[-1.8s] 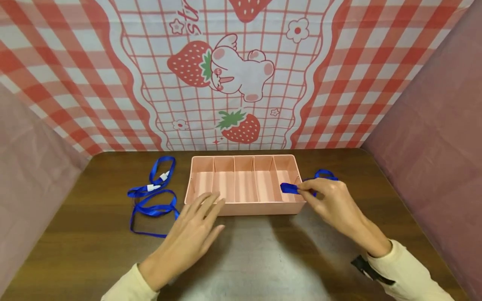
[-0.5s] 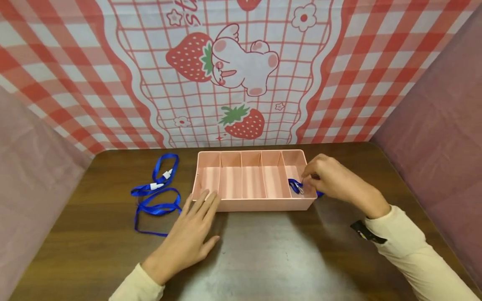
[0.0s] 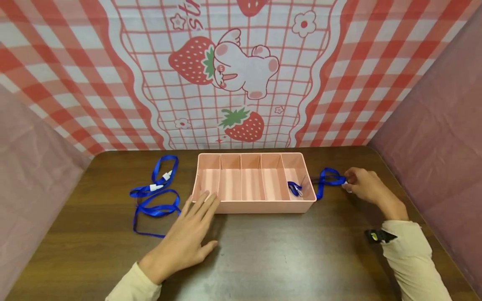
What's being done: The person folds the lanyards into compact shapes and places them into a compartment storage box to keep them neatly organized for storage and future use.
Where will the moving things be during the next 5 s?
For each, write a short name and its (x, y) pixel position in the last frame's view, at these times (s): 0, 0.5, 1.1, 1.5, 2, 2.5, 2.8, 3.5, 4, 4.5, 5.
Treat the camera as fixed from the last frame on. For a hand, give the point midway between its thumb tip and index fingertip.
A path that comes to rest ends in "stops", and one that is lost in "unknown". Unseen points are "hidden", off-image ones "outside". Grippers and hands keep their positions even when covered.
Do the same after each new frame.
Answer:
blue lanyard with white clip: (330, 179) (334, 182) (340, 194) (330, 200) (324, 226) (290, 250) (292, 257) (279, 260) (273, 256) (266, 248) (263, 245)
right hand: (346, 178) (357, 184) (365, 166) (353, 163) (320, 183) (273, 225) (266, 231) (274, 268) (284, 262) (294, 252) (309, 246)

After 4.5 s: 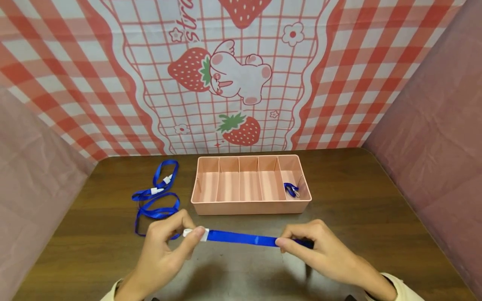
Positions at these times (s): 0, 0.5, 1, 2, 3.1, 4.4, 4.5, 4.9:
blue lanyard with white clip: (256, 240) (254, 237) (246, 235) (242, 235) (232, 245) (246, 239) (248, 243) (255, 249)
left hand: (203, 234) (178, 234) (154, 235) (141, 232) (129, 234) (160, 221) (164, 222) (187, 228)
right hand: (286, 246) (301, 241) (332, 237) (353, 238) (344, 237) (350, 231) (350, 231) (343, 233)

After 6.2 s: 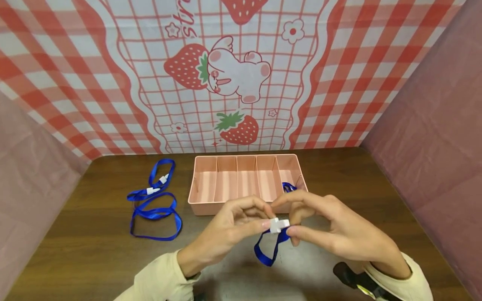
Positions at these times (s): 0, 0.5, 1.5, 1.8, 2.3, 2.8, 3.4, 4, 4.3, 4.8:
blue lanyard with white clip: (271, 242) (266, 236) (261, 223) (260, 221) (261, 223) (268, 219) (270, 222) (270, 232) (269, 238) (268, 238)
left hand: (276, 219) (276, 219) (277, 218) (277, 219) (274, 225) (273, 220) (268, 226) (252, 238) (246, 244) (234, 247)
right hand: (285, 218) (285, 212) (276, 215) (278, 211) (279, 213) (277, 216) (283, 221) (290, 231) (294, 236) (301, 235)

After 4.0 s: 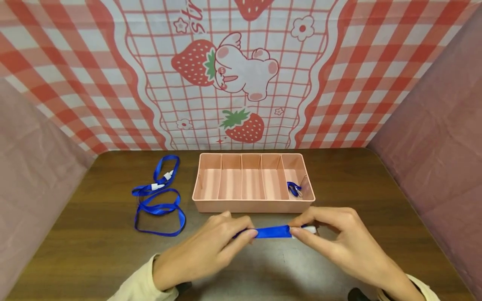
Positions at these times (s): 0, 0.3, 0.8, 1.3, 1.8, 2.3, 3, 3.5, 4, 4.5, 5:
blue lanyard with white clip: (275, 232) (275, 238) (273, 238) (270, 241) (265, 241) (256, 244) (255, 250) (253, 263) (250, 246) (263, 228) (263, 224)
left hand: (257, 238) (251, 243) (239, 245) (226, 250) (213, 251) (211, 253) (211, 272) (207, 281) (224, 238) (255, 236) (272, 216)
right hand: (296, 231) (300, 236) (307, 236) (312, 235) (315, 234) (311, 233) (307, 237) (302, 248) (289, 242) (280, 230) (268, 218)

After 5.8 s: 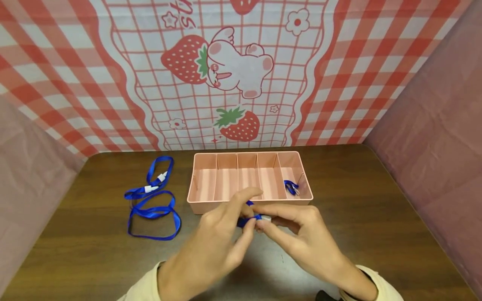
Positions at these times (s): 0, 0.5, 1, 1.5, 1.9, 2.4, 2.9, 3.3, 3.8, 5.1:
blue lanyard with white clip: (252, 218) (258, 217) (260, 223) (258, 219) (259, 220) (267, 220) (269, 226) (269, 224) (272, 226) (270, 244)
left hand: (263, 207) (263, 210) (262, 215) (257, 217) (253, 218) (255, 225) (265, 230) (257, 233) (252, 232) (262, 276)
right hand: (261, 215) (265, 215) (271, 221) (282, 217) (286, 219) (295, 217) (297, 220) (298, 221) (298, 222) (287, 227)

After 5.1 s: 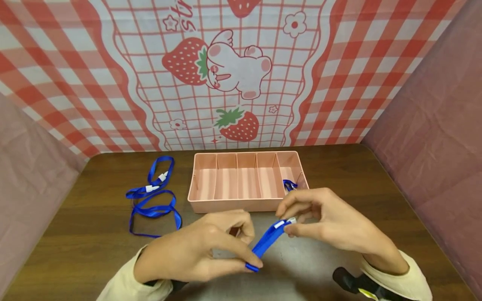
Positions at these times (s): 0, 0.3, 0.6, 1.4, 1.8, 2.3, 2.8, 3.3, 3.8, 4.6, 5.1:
blue lanyard with white clip: (268, 240) (267, 249) (259, 232) (255, 221) (256, 215) (262, 217) (259, 216) (283, 172) (269, 182) (266, 189) (265, 191)
left hand: (260, 270) (263, 285) (263, 244) (261, 215) (264, 210) (261, 218) (259, 216) (253, 201) (237, 210) (237, 213) (229, 208)
right hand: (285, 224) (276, 232) (267, 228) (265, 218) (274, 217) (278, 218) (274, 216) (297, 175) (279, 180) (275, 189) (271, 190)

